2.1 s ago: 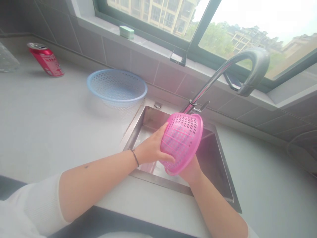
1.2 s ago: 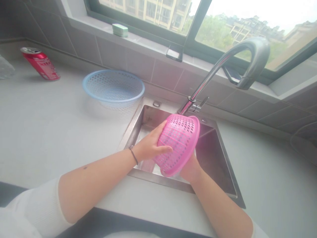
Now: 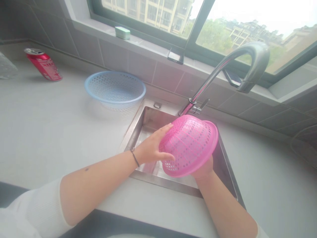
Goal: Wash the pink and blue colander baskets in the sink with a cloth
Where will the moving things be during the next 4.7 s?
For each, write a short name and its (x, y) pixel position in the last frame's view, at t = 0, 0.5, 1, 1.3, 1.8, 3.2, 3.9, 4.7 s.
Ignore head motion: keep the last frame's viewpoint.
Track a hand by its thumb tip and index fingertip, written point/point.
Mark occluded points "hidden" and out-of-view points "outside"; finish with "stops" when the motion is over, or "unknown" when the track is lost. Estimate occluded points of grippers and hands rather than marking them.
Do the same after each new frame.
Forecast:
pink colander basket: (188, 145) (188, 146) (184, 146) (185, 147) (187, 147) (187, 140) (183, 147) (175, 144)
left hand: (177, 161)/(174, 124) (177, 164)/(175, 125) (176, 162)/(173, 124) (176, 163)/(173, 124) (176, 170)/(175, 123) (177, 164)/(172, 121) (176, 162)/(170, 123) (174, 152)/(167, 120)
right hand: (201, 135)/(180, 129) (199, 136)/(179, 130) (192, 138)/(173, 132) (193, 137)/(173, 132) (196, 140)/(176, 132) (186, 142)/(177, 129) (193, 138)/(175, 129) (173, 145)/(163, 137)

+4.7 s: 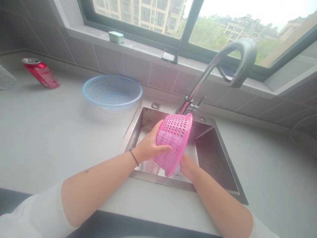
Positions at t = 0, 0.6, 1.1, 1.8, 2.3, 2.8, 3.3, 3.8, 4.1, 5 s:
pink colander basket: (174, 142) (173, 143) (177, 145) (175, 139) (177, 139) (176, 140) (178, 145) stops
purple and white striped cloth: (177, 168) (177, 169) (183, 165) (181, 167) (183, 167) (182, 165) (184, 161) (185, 165) stops
left hand: (172, 150)/(164, 120) (174, 151)/(165, 120) (170, 161)/(165, 122) (172, 152)/(169, 126) (174, 155)/(169, 125) (174, 156)/(168, 125) (173, 158)/(169, 126) (174, 162)/(172, 127) (174, 164)/(172, 127) (175, 160)/(170, 126)
right hand: (171, 143)/(161, 136) (174, 143)/(162, 135) (190, 134)/(168, 132) (179, 139)/(163, 136) (183, 137)/(165, 133) (184, 136)/(166, 132) (187, 133)/(167, 131) (189, 133)/(169, 130) (191, 132)/(169, 130) (188, 133)/(168, 131)

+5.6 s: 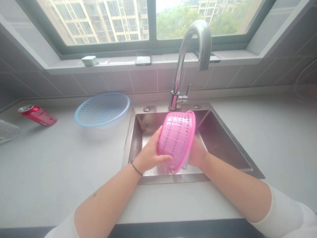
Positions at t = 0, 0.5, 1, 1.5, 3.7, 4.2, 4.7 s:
pink colander basket: (176, 140) (176, 140) (177, 139) (176, 138) (203, 142) (203, 147) (161, 131)
purple and white striped cloth: (186, 161) (186, 158) (187, 156) (187, 156) hidden hidden (205, 125)
left hand: (175, 158)/(163, 125) (175, 156)/(164, 124) (174, 156)/(162, 125) (175, 156)/(162, 124) (158, 129)/(177, 141) (153, 129)/(167, 131) (127, 124)/(138, 120)

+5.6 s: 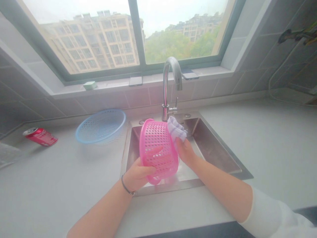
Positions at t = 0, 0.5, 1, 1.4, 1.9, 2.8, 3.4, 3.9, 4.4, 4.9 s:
pink colander basket: (158, 151) (150, 148) (153, 145) (155, 136) (157, 135) (155, 137) (150, 135) (176, 149) (150, 119) (190, 144)
purple and white striped cloth: (176, 130) (166, 146) (173, 134) (172, 145) (176, 149) (186, 129) (176, 136) (171, 151) (167, 168) (176, 146)
left hand: (158, 169)/(162, 148) (150, 156)/(150, 136) (156, 165)/(159, 148) (160, 166)/(165, 157) (154, 169)/(169, 163) (155, 167)/(167, 161) (157, 161)/(166, 156) (161, 182)/(172, 185) (155, 161)/(164, 156) (175, 188)/(188, 191)
right hand: (176, 135)/(168, 126) (163, 153)/(158, 138) (174, 128)/(167, 127) (172, 130)/(160, 131) (173, 130)/(162, 133) (186, 129)/(176, 122) (176, 138)/(170, 128) unknown

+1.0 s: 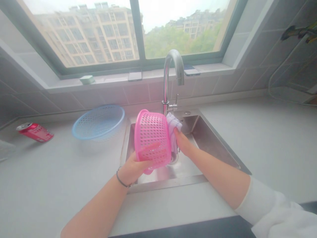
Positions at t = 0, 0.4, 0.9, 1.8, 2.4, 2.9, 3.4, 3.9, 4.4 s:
pink colander basket: (153, 141) (155, 132) (156, 132) (155, 134) (150, 131) (176, 146) (150, 114) (190, 140) (184, 128)
purple and white striped cloth: (173, 130) (172, 142) (176, 145) (186, 126) (176, 132) (171, 147) (166, 164) (176, 142) (164, 143)
left hand: (156, 161)/(159, 144) (160, 162)/(165, 153) (154, 165)/(168, 159) (155, 164)/(167, 157) (157, 157)/(166, 153) (161, 178)/(171, 181) (155, 157)/(164, 152) (175, 184)/(187, 187) (174, 176)/(179, 162)
right hand: (174, 125)/(167, 124) (172, 126)/(159, 127) (173, 127)/(162, 129) (186, 125)/(176, 118) (177, 134)/(170, 125) unknown

